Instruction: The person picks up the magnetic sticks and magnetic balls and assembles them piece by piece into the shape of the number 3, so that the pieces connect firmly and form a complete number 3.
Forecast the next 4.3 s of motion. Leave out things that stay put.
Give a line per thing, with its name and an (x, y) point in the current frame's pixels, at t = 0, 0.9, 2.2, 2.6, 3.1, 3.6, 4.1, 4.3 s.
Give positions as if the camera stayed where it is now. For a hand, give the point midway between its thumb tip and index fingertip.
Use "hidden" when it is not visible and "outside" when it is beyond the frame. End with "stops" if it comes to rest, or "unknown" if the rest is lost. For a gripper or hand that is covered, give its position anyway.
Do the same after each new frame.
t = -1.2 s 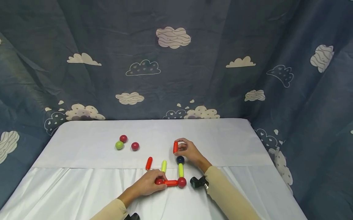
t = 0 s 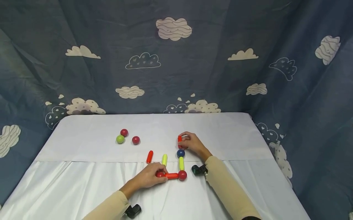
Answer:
red magnetic ball: (136, 140) (136, 140) (136, 140) (136, 140) (135, 140) (138, 139) (148, 127) (156, 126)
right hand: (183, 139) (182, 140) (152, 137) (144, 137) (141, 139) (143, 138) (153, 127) (159, 126)

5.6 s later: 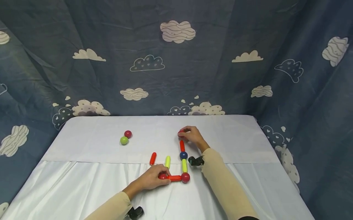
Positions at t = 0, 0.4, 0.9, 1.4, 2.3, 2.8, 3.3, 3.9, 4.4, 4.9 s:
left hand: (175, 178) (175, 178) (175, 178) (175, 178) (175, 178) (175, 179) (175, 179) (173, 169) (174, 160) (173, 161)
right hand: (184, 132) (185, 135) (185, 136) (188, 137) (188, 144) stops

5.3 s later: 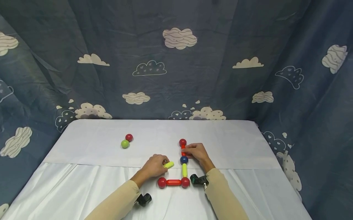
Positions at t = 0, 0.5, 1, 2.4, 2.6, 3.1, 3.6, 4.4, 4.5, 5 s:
yellow-green magnetic stick: (169, 165) (169, 158) (169, 150) (174, 143) stops
green magnetic ball: (125, 144) (125, 144) (125, 144) (125, 144) (125, 144) (125, 144) (125, 144) (125, 146) (126, 146) (137, 146)
left hand: (173, 166) (173, 159) (175, 150) (179, 142) (178, 142) (168, 140) (142, 136) (133, 145) (134, 146) (145, 146)

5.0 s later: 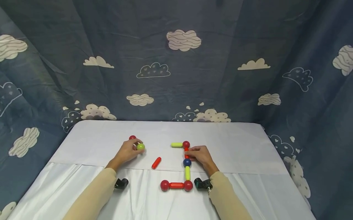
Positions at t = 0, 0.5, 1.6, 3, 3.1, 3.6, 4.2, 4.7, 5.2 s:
green magnetic ball: (141, 147) (153, 146) (164, 144) (168, 144) stops
left hand: (149, 147) (160, 146) (171, 145) (175, 144) (175, 144) (172, 145) (162, 156) (163, 163) (164, 163)

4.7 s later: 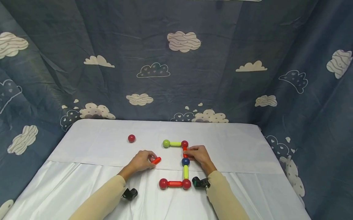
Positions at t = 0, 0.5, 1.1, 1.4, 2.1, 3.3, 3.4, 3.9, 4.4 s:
red magnetic stick: (156, 161) (157, 162) (164, 161) (166, 160) (172, 160) (176, 162) stops
left hand: (161, 162) (163, 162) (170, 161) (173, 161) (178, 160) (174, 159) (171, 157) (149, 144) (140, 138)

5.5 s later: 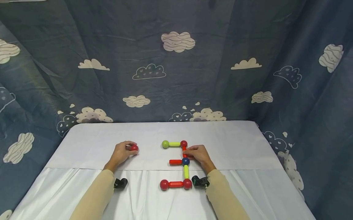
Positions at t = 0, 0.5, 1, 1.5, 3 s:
red magnetic ball: (135, 149) (135, 149) (140, 150) (150, 156) (165, 162)
left hand: (142, 147) (143, 149) (149, 150) (158, 155) (172, 162)

